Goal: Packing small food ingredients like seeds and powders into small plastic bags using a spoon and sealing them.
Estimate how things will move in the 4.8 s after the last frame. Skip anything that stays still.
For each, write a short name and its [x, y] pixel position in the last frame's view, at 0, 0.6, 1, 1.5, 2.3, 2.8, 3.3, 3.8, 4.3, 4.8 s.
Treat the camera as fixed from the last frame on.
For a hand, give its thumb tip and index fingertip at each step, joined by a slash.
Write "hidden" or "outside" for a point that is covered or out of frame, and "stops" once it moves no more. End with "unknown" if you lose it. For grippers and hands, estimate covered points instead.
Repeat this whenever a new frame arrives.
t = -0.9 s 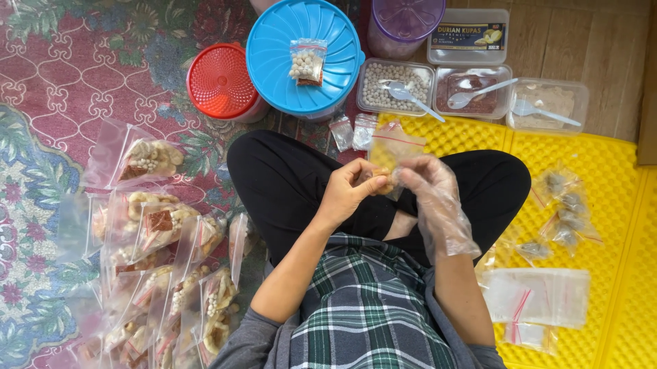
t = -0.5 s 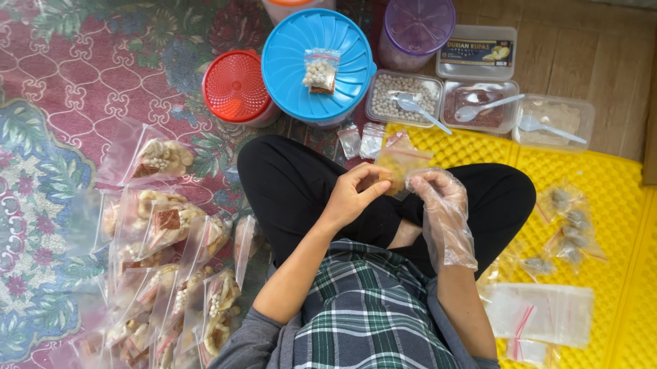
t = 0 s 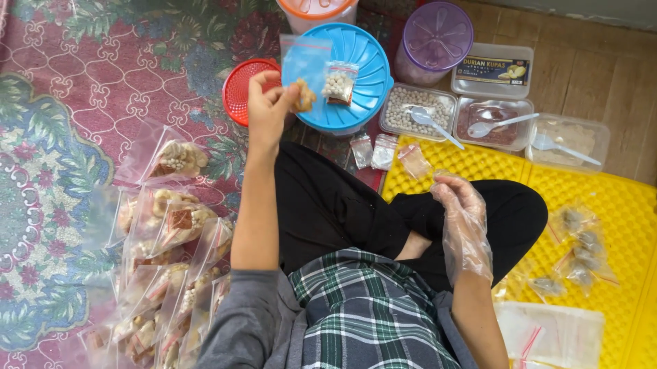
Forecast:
small zip bag of yellow snack pieces: [304, 74] [321, 77] stops
empty clear plastic bag: hidden hidden hidden hidden hidden hidden [558, 338] [558, 338] [557, 337] [581, 345]
left hand: [294, 86]/[276, 75] [313, 81]/[304, 77] [348, 150]/[348, 144] [371, 158]/[383, 148] [409, 213]/[416, 215] [407, 182]/[412, 178] [415, 187]/[419, 183] stops
right hand: [435, 186]/[435, 178] [425, 187]/[423, 180] [434, 176]/[433, 173] [530, 176]/[518, 184] [619, 264]/[610, 264] outside [591, 353]/[609, 354] [597, 358]/[617, 352] [592, 351]/[608, 353] outside/[634, 366]

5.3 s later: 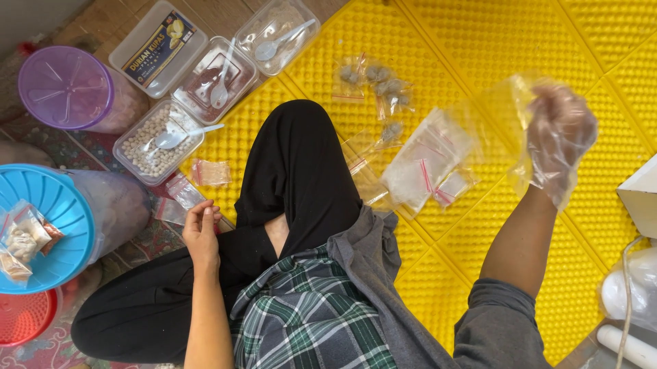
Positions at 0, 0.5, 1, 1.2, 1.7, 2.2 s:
empty clear plastic bag: [489, 119] [268, 146] [190, 219] [188, 226] [192, 230] [192, 230]
left hand: [207, 209]/[210, 202] [214, 213]/[214, 203] [183, 250]/[167, 235] [175, 258]/[165, 241] [176, 262]/[170, 242] [180, 265]/[174, 244]
right hand: [547, 96]/[536, 90] [270, 159]/[278, 156] [186, 229]/[185, 218] [179, 242]/[175, 230] [177, 252]/[171, 239] [173, 261]/[172, 244]

